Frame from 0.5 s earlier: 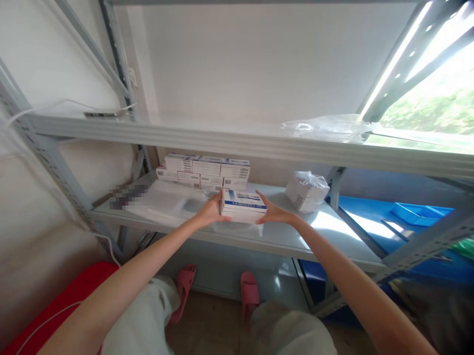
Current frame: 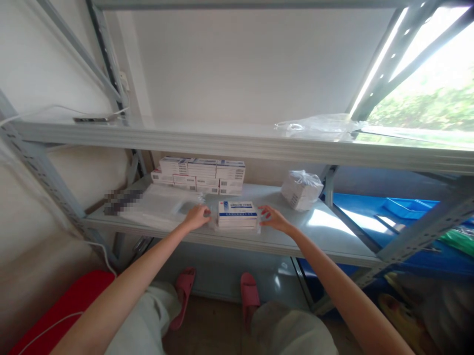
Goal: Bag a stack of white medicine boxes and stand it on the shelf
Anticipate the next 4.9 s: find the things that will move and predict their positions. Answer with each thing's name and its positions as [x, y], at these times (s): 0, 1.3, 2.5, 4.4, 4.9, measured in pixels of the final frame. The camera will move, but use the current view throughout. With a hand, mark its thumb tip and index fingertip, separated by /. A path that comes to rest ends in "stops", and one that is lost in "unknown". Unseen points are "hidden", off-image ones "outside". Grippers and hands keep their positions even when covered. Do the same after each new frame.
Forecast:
clear plastic bag: [236, 225] [236, 225] [230, 217] [236, 208] [235, 211]
left hand: [209, 220]/[209, 214] [215, 216]/[214, 217] [203, 203]/[205, 201] [219, 178]/[217, 179] [240, 186]/[239, 186]
right hand: [260, 223]/[257, 210] [255, 208]/[255, 207] [243, 210]/[245, 208] [255, 179]/[249, 187] [230, 196]/[228, 195]

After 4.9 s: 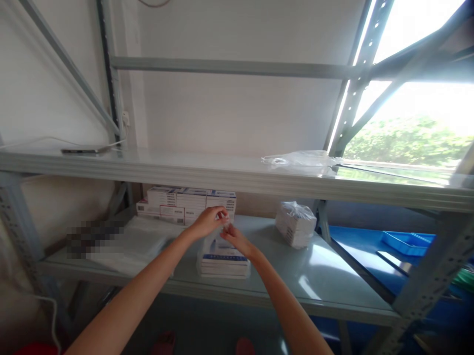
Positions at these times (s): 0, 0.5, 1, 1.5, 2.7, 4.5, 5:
stack of white and blue medicine boxes: [224, 256] [224, 256] [224, 256] [224, 256] [224, 256] [259, 261] [315, 204]
clear plastic bag: [224, 249] [222, 254] [223, 257] [225, 256] [222, 258] [251, 257] [310, 201]
left hand: [229, 219]/[229, 220] [219, 231]/[226, 228] [225, 246]/[225, 246] [224, 242]/[222, 244] [207, 239]/[209, 243] [265, 300]/[238, 270] [311, 221]/[293, 202]
right hand: [218, 231]/[217, 230] [227, 223]/[214, 230] [224, 228]/[225, 244] [230, 235]/[228, 233] [239, 261]/[242, 263] [253, 285]/[284, 259] [302, 210]/[336, 199]

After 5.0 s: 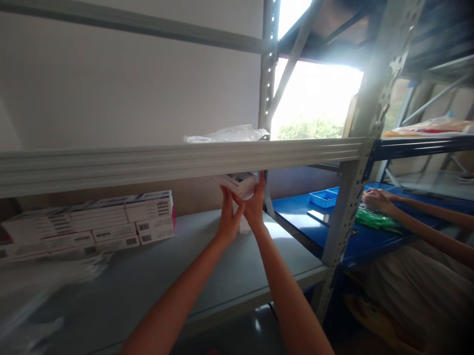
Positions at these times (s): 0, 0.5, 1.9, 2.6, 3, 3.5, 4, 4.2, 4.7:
stack of white and blue medicine boxes: [241, 182] [244, 189] [241, 188] [240, 190] stops
left hand: [243, 202]/[226, 187] [244, 205]/[237, 193] [235, 214]/[235, 209] [233, 213]/[235, 213] [232, 213]/[234, 211] [233, 213]/[236, 217] [238, 211]/[225, 197] [242, 213]/[231, 197] [242, 210]/[230, 196]
right hand: [233, 193]/[262, 174] [243, 201]/[263, 191] unknown

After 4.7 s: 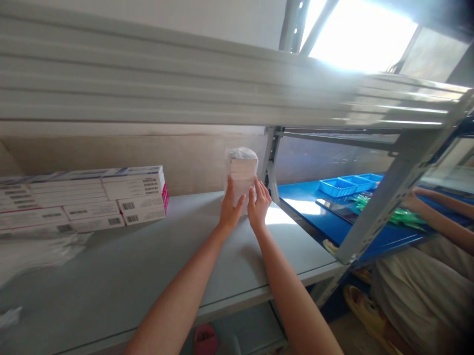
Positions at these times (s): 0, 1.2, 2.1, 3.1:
stack of white and blue medicine boxes: [243, 171] [241, 170] [214, 173] [214, 173]
clear plastic bag: [242, 167] [242, 165] [213, 168] [213, 168]
left hand: [244, 193]/[231, 176] [238, 173]/[230, 160] outside outside
right hand: [254, 188]/[254, 177] [257, 169]/[255, 162] [161, 282]/[168, 259] outside/[9, 258]

